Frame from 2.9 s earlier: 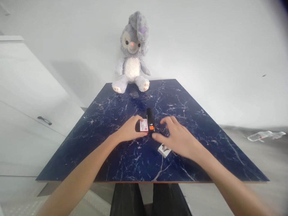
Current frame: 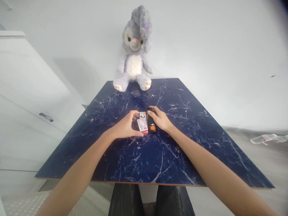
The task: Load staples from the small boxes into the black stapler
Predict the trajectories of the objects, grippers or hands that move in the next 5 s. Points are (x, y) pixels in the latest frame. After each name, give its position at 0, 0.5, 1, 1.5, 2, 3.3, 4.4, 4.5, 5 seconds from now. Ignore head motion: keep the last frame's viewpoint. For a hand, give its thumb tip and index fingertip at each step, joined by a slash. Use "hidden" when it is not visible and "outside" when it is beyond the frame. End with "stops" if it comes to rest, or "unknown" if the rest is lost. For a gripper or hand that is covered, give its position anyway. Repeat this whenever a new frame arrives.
black stapler with orange button: (151, 121) (151, 121) (151, 121) (164, 107) (202, 98) (200, 101) stops
small red and white staple box: (142, 125) (144, 126) (144, 125) (158, 113) (194, 102) (193, 104) (193, 104) (193, 104) (190, 102)
white box with black picture: (142, 115) (143, 115) (144, 116) (157, 107) (191, 97) (187, 99) stops
red and white staple box: (144, 132) (145, 132) (145, 132) hidden hidden (192, 108) (192, 108) (192, 108) (179, 109)
red and white staple box: (144, 134) (146, 134) (145, 135) hidden hidden (192, 111) (192, 111) (192, 111) (180, 112)
left hand: (143, 136)/(140, 113) (146, 134)/(145, 123) (146, 136)/(139, 107) (162, 123)/(155, 102) (197, 111)/(189, 94) (126, 106)/(124, 114) (141, 114)/(139, 105) (141, 114)/(140, 109) (136, 113)/(137, 107)
right hand: (149, 111)/(148, 108) (150, 110)/(148, 109) (152, 111)/(150, 113) (164, 107)/(165, 105) (203, 100)/(202, 97) (210, 101)/(211, 103) (155, 113)/(156, 105) (155, 113)/(156, 103) (196, 99)/(206, 96)

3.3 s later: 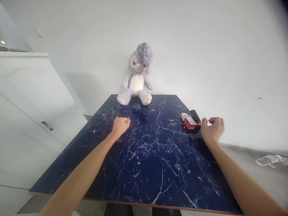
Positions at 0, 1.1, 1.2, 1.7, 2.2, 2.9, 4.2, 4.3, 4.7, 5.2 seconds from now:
black stapler with orange button: (196, 118) (196, 118) (196, 118) (197, 116) (175, 117) (114, 121) hidden hidden (115, 122) (117, 123)
small red and white staple box: (190, 121) (190, 121) (190, 121) (189, 119) (169, 121) (108, 121) (106, 122) (106, 121) (103, 119) (101, 124)
white box with black picture: (184, 116) (184, 116) (184, 116) (186, 116) (166, 115) (114, 115) stops
red and white staple box: (189, 125) (189, 125) (189, 125) (178, 125) (168, 125) hidden hidden hidden (107, 124) (107, 124)
red and white staple box: (189, 128) (189, 128) (189, 128) (179, 128) (168, 128) hidden hidden hidden (106, 127) (106, 127)
left hand: (129, 119)/(126, 127) (142, 127)/(141, 119) (142, 128)/(141, 123) (137, 127)/(139, 121) (132, 125)/(133, 120) (106, 120)/(109, 119) (109, 126)/(111, 120) (108, 125)/(110, 120) (105, 122)/(105, 117) (101, 121)/(100, 122)
right hand: (206, 119)/(207, 121) (155, 128)/(156, 119) (156, 128)/(157, 118) (194, 116)/(202, 114) (173, 119)/(175, 117) (122, 122)/(124, 112) unknown

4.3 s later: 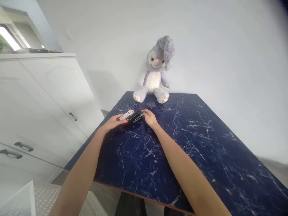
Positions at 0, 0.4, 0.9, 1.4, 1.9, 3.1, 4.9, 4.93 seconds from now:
small red and white staple box: (124, 116) (121, 114) (118, 118) hidden hidden (119, 120) hidden hidden
red and white staple box: hidden (124, 119) (124, 119) (123, 115) (132, 114) (143, 126) (121, 121) (121, 121)
left hand: (126, 120)/(127, 116) (123, 117)/(122, 112) (118, 116)/(118, 116) (123, 116)/(123, 114) (130, 118)/(132, 111) (141, 126)/(142, 123) (119, 113)/(121, 112) (119, 113)/(121, 112)

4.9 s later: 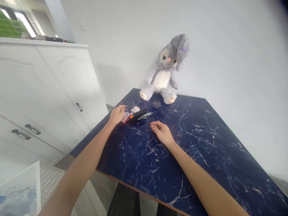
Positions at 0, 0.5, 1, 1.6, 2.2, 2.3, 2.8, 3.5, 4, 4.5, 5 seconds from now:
black stapler with orange button: (139, 116) (139, 116) (142, 115) (140, 115) (147, 116) (155, 119) (166, 123) (161, 125) (162, 124) (167, 129) (165, 129)
small red and white staple box: hidden hidden hidden hidden (127, 115) (132, 118) (151, 139) (155, 138) stops
white box with black picture: (135, 109) (135, 109) (135, 109) (136, 109) (144, 110) (150, 114) (164, 123) stops
red and white staple box: (126, 116) hidden hidden (128, 116) (141, 122) (144, 123) hidden hidden (151, 152) stops
red and white staple box: (126, 120) hidden hidden hidden hidden hidden hidden (163, 149) (168, 146) (168, 142) (169, 139)
left hand: (124, 108)/(127, 107) (129, 110)/(132, 108) (134, 117)/(136, 109) (133, 124)/(135, 111) (145, 128)/(148, 112) (149, 132)/(153, 118) (161, 159)/(176, 148) (159, 157)/(159, 143) (161, 130)/(164, 116) (159, 131)/(166, 123) (151, 125)/(153, 123)
right hand: (153, 125)/(151, 125) (150, 118)/(153, 109) (148, 119)/(149, 109) (147, 122)/(147, 109) (158, 121)/(160, 112) (161, 124)/(163, 114) (167, 133)/(169, 123) (163, 138)/(160, 138) (167, 150)/(165, 144) (163, 154)/(161, 147) (175, 140)/(174, 138)

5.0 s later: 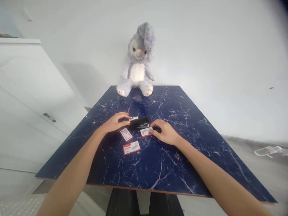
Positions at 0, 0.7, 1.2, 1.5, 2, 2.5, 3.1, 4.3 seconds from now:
red and white staple box: (131, 148) (137, 148) stops
red and white staple box: (146, 131) (144, 132) (148, 133) (149, 133) (150, 126) (145, 127) (139, 122) (140, 122)
left hand: (128, 122)/(131, 119) (129, 121)/(128, 114) (130, 121)/(129, 124) (130, 121)/(129, 124) (132, 119)/(134, 118) (140, 126)/(142, 123) (134, 120)/(136, 117) (136, 118)/(137, 116)
right hand: (152, 131)/(151, 129) (143, 144)/(145, 143) (152, 136)/(153, 135) (152, 137)/(151, 132) (153, 131)/(152, 123) (150, 133)/(148, 123) (152, 128)/(151, 127) (167, 115)/(164, 115)

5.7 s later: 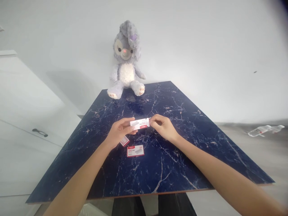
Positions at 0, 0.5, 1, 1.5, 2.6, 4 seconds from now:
red and white staple box: (139, 124) (140, 125) (140, 132) (142, 137) (141, 139) (141, 139)
left hand: (134, 128)/(135, 119) (135, 130)/(136, 121) (136, 137)/(137, 129) (138, 141)/(139, 134) (131, 128)/(132, 122) (130, 127)/(132, 123)
right hand: (152, 122)/(150, 125) (149, 123)/(149, 127) (148, 133)/(150, 135) (150, 127)/(156, 129) (149, 124)/(145, 125) (158, 118)/(157, 113)

